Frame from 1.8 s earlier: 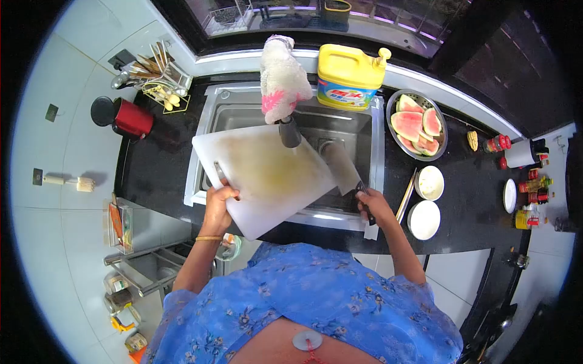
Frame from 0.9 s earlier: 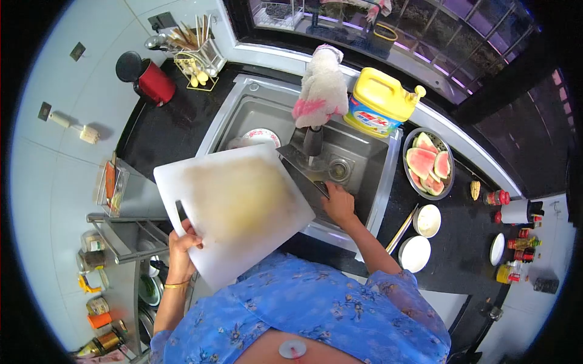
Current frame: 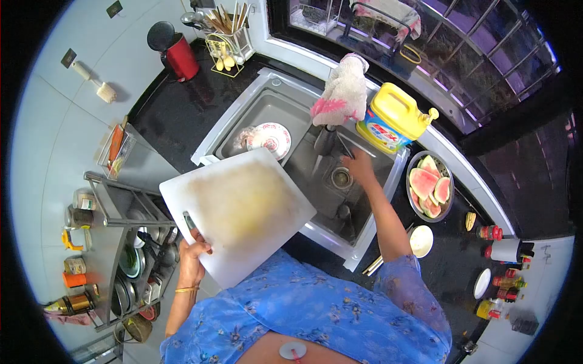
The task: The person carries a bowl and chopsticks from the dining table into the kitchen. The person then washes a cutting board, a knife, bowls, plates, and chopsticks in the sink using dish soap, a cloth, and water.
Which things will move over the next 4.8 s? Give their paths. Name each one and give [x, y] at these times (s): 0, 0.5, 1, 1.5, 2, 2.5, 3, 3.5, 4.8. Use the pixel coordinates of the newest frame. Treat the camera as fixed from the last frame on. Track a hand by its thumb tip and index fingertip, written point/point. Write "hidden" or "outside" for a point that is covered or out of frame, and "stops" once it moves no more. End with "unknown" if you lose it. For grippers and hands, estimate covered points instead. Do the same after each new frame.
white plastic cutting board: [239, 212] [237, 221] [283, 252] [419, 290] [450, 285] [448, 277] [449, 279] [445, 276] [442, 277]
cleaver with black handle: [343, 145] [342, 160] [379, 245] [446, 314] [453, 330] [453, 307] [453, 280] stops
left hand: [207, 248]/[210, 229] [209, 253]/[212, 239] [231, 292]/[237, 274] [405, 319]/[406, 315] [448, 300]/[450, 297] [441, 287]/[438, 284] [442, 292]/[444, 283] [429, 296]/[431, 287] [425, 296]/[425, 284]
right hand: [344, 159]/[350, 155] [346, 180]/[348, 183] [377, 300]/[394, 290] [428, 349]/[437, 347] [441, 354]/[446, 352] [448, 332]/[453, 329] [450, 308]/[455, 305] [452, 305]/[457, 301] [455, 309]/[458, 307]

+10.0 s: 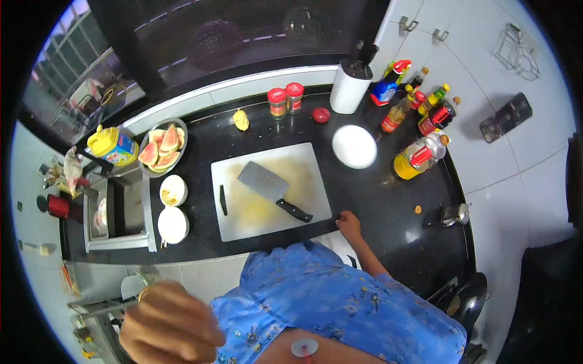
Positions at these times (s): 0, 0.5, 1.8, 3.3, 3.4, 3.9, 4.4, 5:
left hand: outside/[203, 362] outside/[233, 356] [231, 259]/[208, 246] [231, 244]/[220, 235] stops
right hand: [338, 223]/[342, 216] [338, 224]/[342, 217] [339, 221]/[342, 215] [331, 219]/[333, 216] [331, 219]/[333, 216] [331, 219]/[334, 215] [297, 215]/[299, 202] [301, 212]/[299, 202]

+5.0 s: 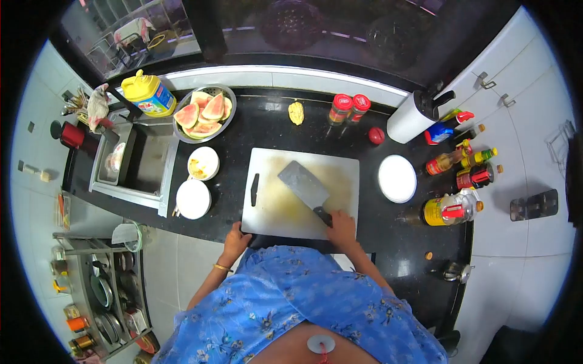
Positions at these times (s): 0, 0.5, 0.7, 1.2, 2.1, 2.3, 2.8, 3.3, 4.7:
left hand: [250, 237]/[242, 225] [253, 240]/[243, 227] [255, 241]/[245, 228] [270, 241]/[266, 232] [288, 250]/[287, 247] [288, 253]/[287, 249] [274, 257]/[263, 255] [276, 250]/[262, 250] [277, 250]/[262, 251]
right hand: [331, 229]/[333, 218] [344, 221]/[343, 211] [346, 223]/[346, 211] [356, 237]/[358, 228] [364, 243]/[365, 236] [361, 242]/[362, 236] [358, 246]/[359, 241] [348, 253]/[347, 247] [344, 252]/[345, 251]

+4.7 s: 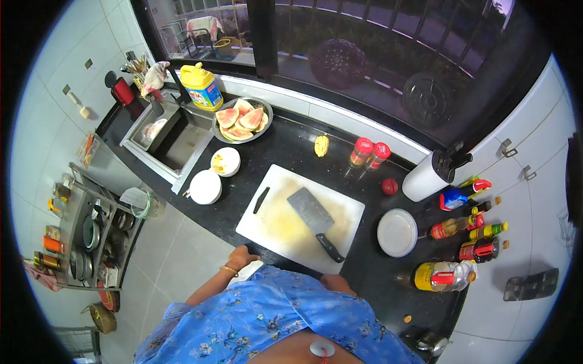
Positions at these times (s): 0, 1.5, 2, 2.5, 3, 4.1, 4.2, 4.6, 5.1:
cleaver with black handle: [315, 219] [315, 219] [314, 218] [313, 219] [311, 221] [305, 229] [313, 229] [352, 238] [312, 209]
left hand: [260, 259]/[248, 255] [260, 259]/[247, 255] [254, 252]/[247, 250] [249, 238]/[243, 237] [246, 235]/[243, 232] [244, 227]/[241, 218] [244, 227]/[242, 217] [245, 224]/[244, 219] [276, 227]/[282, 225]
right hand: [321, 284]/[323, 284] [326, 281]/[328, 281] [332, 256]/[336, 248] [327, 255]/[332, 247] [322, 257]/[327, 248] [318, 262]/[325, 254] [321, 264]/[329, 258] [338, 271]/[349, 269] [311, 250]/[322, 243]

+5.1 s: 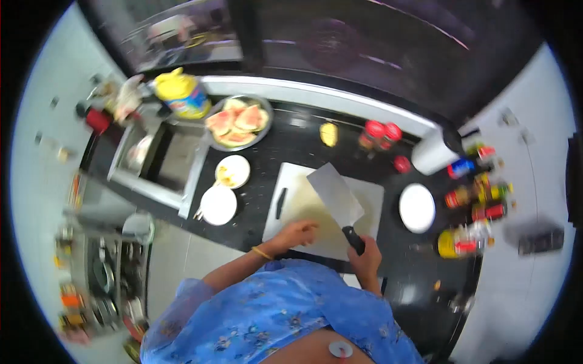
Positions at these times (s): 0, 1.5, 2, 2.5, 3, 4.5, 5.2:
cleaver with black handle: [339, 205] [156, 178] [141, 178] [133, 181] [148, 178] [128, 185] [217, 245]
white and pink dishcloth: [128, 96] [121, 102] [131, 155] [135, 154] [119, 160] [78, 127] [124, 91]
left hand: [313, 235]/[317, 230] [119, 96]/[119, 95] [144, 166]/[142, 158] [144, 146]/[143, 143] [128, 153]/[130, 148] [86, 116]/[90, 111] [131, 95]/[129, 81]
right hand: [353, 249]/[361, 239] [151, 216]/[158, 215] [131, 193]/[135, 195] [128, 213]/[134, 213] [137, 199]/[142, 199] [125, 226]/[130, 222] [183, 278]/[192, 277]

